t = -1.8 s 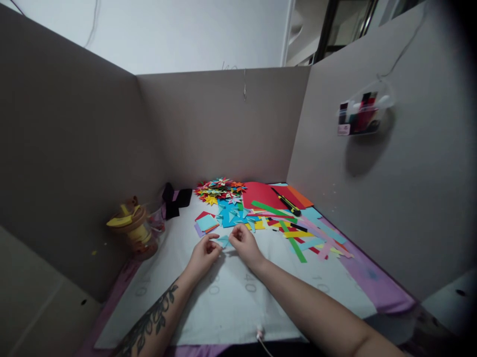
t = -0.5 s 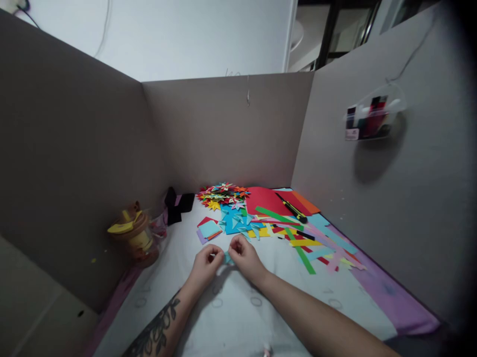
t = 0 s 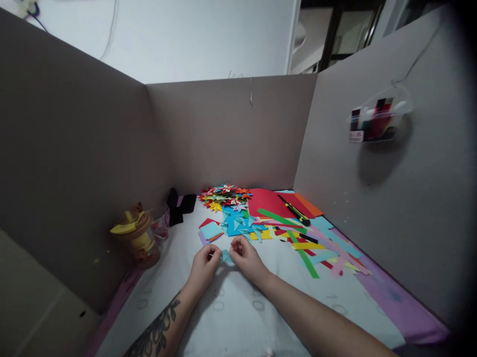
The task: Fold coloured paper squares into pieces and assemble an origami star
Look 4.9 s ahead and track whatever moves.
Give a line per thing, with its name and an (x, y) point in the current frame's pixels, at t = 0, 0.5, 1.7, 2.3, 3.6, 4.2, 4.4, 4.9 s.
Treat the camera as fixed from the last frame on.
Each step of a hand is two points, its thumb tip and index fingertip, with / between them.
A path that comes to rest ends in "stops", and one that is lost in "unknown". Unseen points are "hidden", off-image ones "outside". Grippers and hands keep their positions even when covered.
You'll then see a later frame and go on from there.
light blue origami star assembly: (225, 257) (223, 254) (235, 252) (229, 264) (229, 269) (221, 253) (222, 255) (224, 257)
left hand: (220, 252)/(220, 257) (221, 251)/(219, 256) (217, 250)/(215, 258) (224, 257)/(226, 262) (224, 267)/(227, 268) (217, 254)/(217, 261) (215, 252)/(214, 260) (222, 256)/(220, 259)
right hand: (230, 253)/(232, 248) (230, 254)/(231, 251) (236, 245)/(238, 250) (232, 256)/(233, 261) (219, 252)/(220, 260) (225, 254)/(227, 258) (227, 251)/(231, 255) (225, 258)/(228, 264)

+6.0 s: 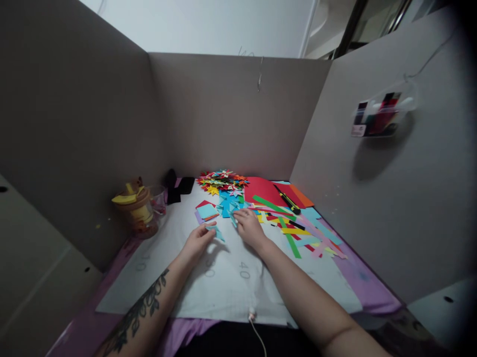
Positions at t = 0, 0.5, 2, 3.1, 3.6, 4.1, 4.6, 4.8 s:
folded light blue paper piece: (235, 220) (219, 229) (223, 233) (222, 233) (221, 233) hidden hidden hidden
left hand: (217, 230)/(217, 227) (213, 228)/(216, 225) (218, 233)/(215, 239) stops
right hand: (239, 224)/(230, 218) (224, 232)/(218, 227) (226, 230)/(224, 229) (224, 231)/(224, 229) stops

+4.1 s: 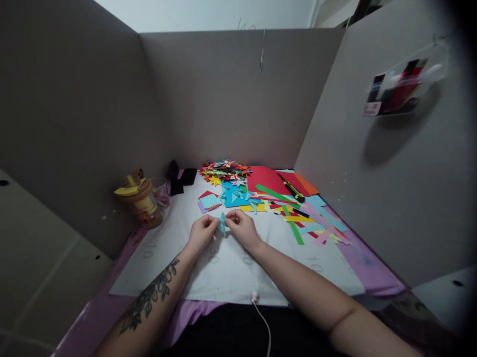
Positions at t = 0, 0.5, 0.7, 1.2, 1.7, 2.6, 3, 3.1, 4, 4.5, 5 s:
light blue origami star assembly: (222, 224) (222, 225) (222, 226) (222, 226) (221, 226) (220, 226) (221, 226) (221, 225) (236, 214) (234, 221) (235, 219)
left hand: (220, 220)/(216, 228) (219, 221)/(216, 229) (219, 221)/(216, 228) (220, 221)/(218, 222) (220, 220)/(216, 221) (219, 220)/(214, 221) (217, 218)/(211, 218) (214, 216)/(209, 216) (234, 216)/(232, 211) (233, 220)/(227, 215) (231, 221)/(230, 218)
right hand: (227, 220)/(227, 218) (227, 221)/(226, 219) (225, 222)/(226, 218) (225, 222)/(226, 220) (226, 223)/(226, 221) (225, 223)/(225, 221) (225, 223)/(227, 216) (226, 222)/(228, 215) (238, 215)/(238, 208) (237, 220)/(237, 213) (238, 219)/(238, 212)

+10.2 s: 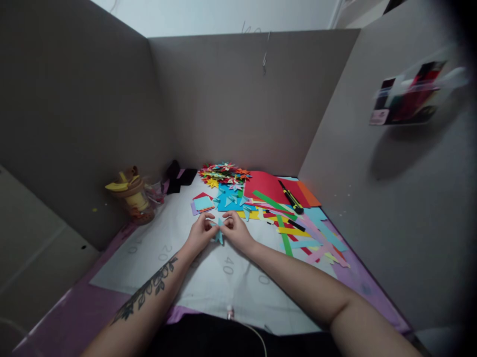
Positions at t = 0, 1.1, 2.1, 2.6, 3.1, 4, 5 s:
light blue origami star assembly: (220, 231) (221, 225) (231, 229) (230, 229) (230, 219) (228, 220) (226, 223)
folded light blue paper piece: (218, 199) (218, 199) (221, 198) (216, 199) (224, 223) stops
left hand: (219, 227)/(214, 220) (220, 231)/(218, 222) (222, 203)/(216, 200) (221, 191)/(215, 194) (224, 217)/(220, 219) (224, 219)/(220, 220) (222, 219)/(217, 223)
right hand: (221, 227)/(224, 218) (225, 223)/(228, 215) (230, 227)/(231, 218) (230, 226)/(231, 217) (235, 215)/(238, 207) (232, 218)/(236, 209) (229, 219)/(232, 212)

